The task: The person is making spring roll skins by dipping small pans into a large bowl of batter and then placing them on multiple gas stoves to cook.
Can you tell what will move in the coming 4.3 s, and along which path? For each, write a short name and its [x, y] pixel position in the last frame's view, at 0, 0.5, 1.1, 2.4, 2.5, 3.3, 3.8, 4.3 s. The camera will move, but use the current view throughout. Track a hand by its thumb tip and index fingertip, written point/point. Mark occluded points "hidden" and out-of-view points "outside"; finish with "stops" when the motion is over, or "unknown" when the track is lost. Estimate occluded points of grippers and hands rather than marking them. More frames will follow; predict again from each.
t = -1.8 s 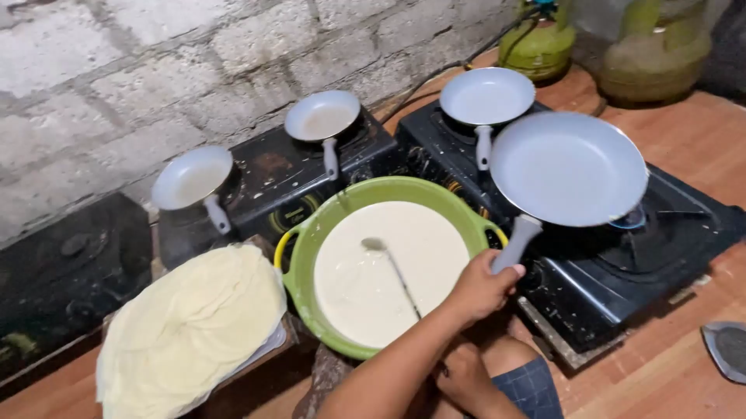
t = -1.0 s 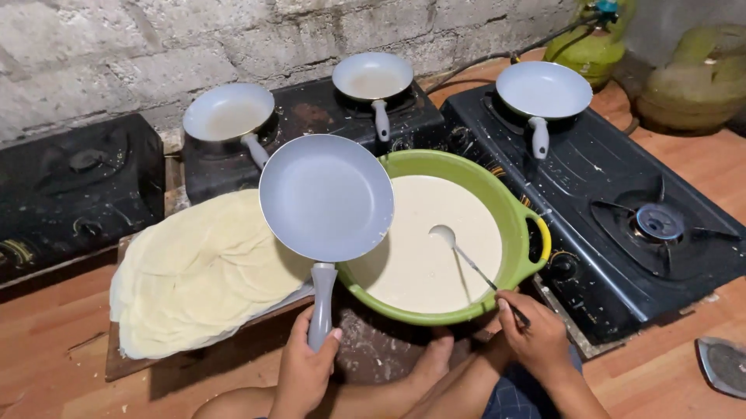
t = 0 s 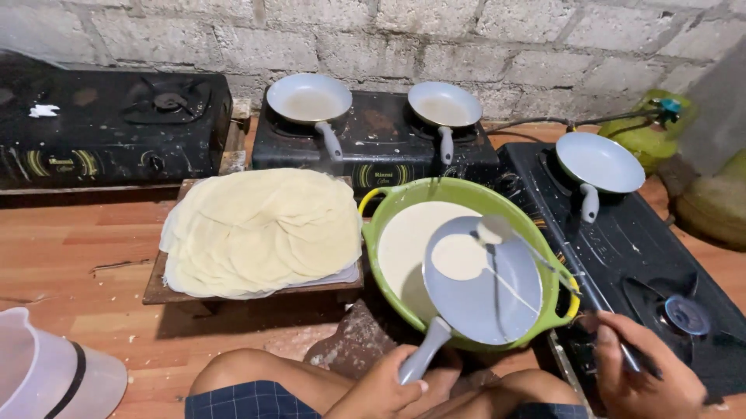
grey frying pan: [483, 279] [523, 236] [456, 255] [667, 277] [705, 295] [709, 303] stops
grey frying pan: [599, 163] [599, 163] [599, 163] [599, 163] [599, 163] [587, 170] [498, 152] [379, 186]
long metal ladle: [559, 279] [635, 289] [583, 295] [519, 300] [525, 308] [538, 307] [514, 299] [531, 301]
left hand: [423, 384]/[424, 355] [459, 320]/[458, 289] [433, 319]/[426, 315] [606, 319]/[607, 306] [651, 332]/[646, 321] [613, 204]/[603, 199] [480, 235]/[472, 234] [370, 301]/[363, 285]
right hand: [608, 325]/[599, 312] [704, 367]/[695, 351] [643, 365]/[632, 351] [548, 337]/[541, 330] [548, 339]/[543, 333] [557, 323]/[550, 319] [550, 327]/[542, 321] [577, 316]/[568, 314]

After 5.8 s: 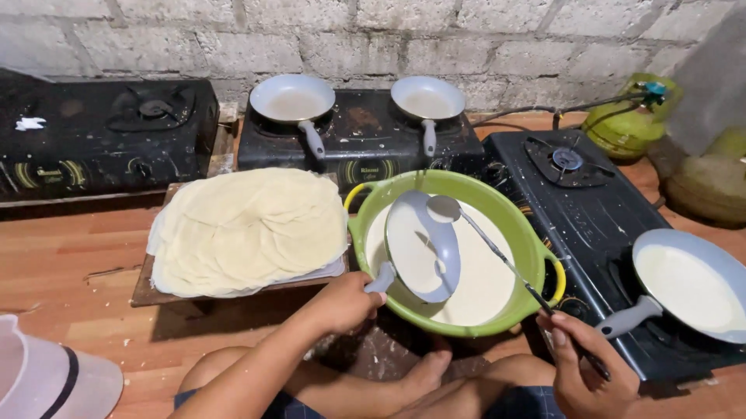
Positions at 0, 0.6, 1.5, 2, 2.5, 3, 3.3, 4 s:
grey frying pan: [422, 247] [429, 227] [417, 169] [541, 111] [610, 139] [581, 137] stops
grey frying pan: [427, 98] [427, 98] [427, 98] [427, 98] [427, 98] [427, 98] [423, 94] [352, 173]
long metal ladle: [507, 264] [522, 243] [506, 258] [500, 263] [530, 273] [494, 270] [489, 263] [496, 276]
left hand: [382, 294]/[375, 302] [385, 323]/[387, 316] [375, 307]/[361, 279] [483, 207]/[466, 194] [593, 184]/[586, 185] [447, 135]/[433, 118] [423, 135]/[417, 135] [338, 283]/[330, 266]
right hand: [557, 327]/[552, 316] [579, 324]/[565, 308] unknown

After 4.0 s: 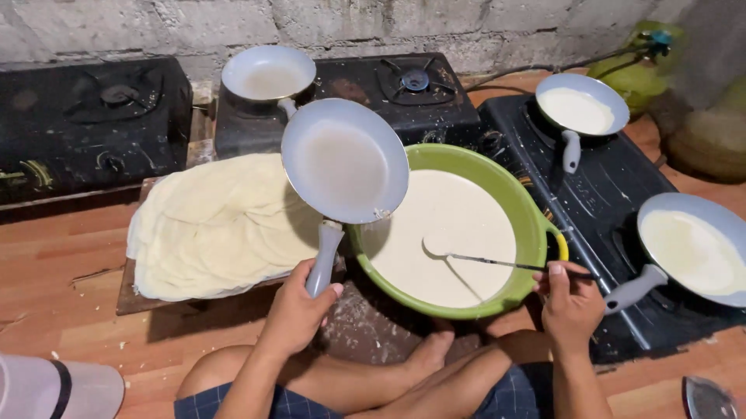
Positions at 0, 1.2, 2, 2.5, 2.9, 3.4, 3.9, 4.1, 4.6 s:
grey frying pan: [344, 161] [469, 205] [422, 222] [443, 138] [379, 33] [421, 88] [418, 56] stops
grey frying pan: [268, 73] [268, 73] [268, 73] [268, 73] [268, 73] [268, 73] [278, 75] [285, 55] [339, 156]
long metal ladle: [504, 263] [572, 248] [558, 248] [544, 226] [497, 245] [477, 248] [469, 251] [485, 245] [509, 266]
left hand: [338, 285]/[328, 266] [414, 288]/[412, 267] [387, 334]/[389, 318] [399, 280]/[386, 248] [388, 109]/[382, 107] [437, 95]/[431, 101] [298, 114]/[298, 118] [306, 121]/[304, 120] [352, 277]/[342, 257]
right hand: [559, 264]/[549, 266] [637, 308]/[632, 298] [628, 315]/[619, 304] [648, 317]/[614, 300] [535, 270]/[528, 268] [524, 262]/[520, 262] [514, 273]/[509, 268] [513, 274]/[506, 271] [553, 274]/[545, 273]

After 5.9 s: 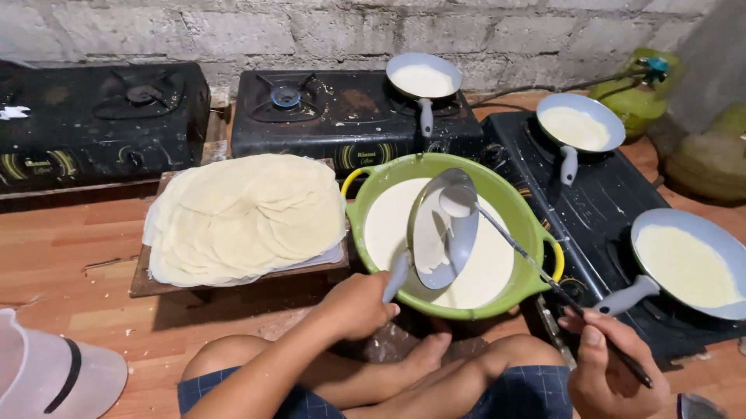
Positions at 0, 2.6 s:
grey frying pan: [444, 229] [302, 58]
long metal ladle: [530, 262] [492, 277]
left hand: [396, 309]/[390, 291] [358, 214]/[361, 212]
right hand: [594, 329]/[592, 314] [527, 284]/[523, 285]

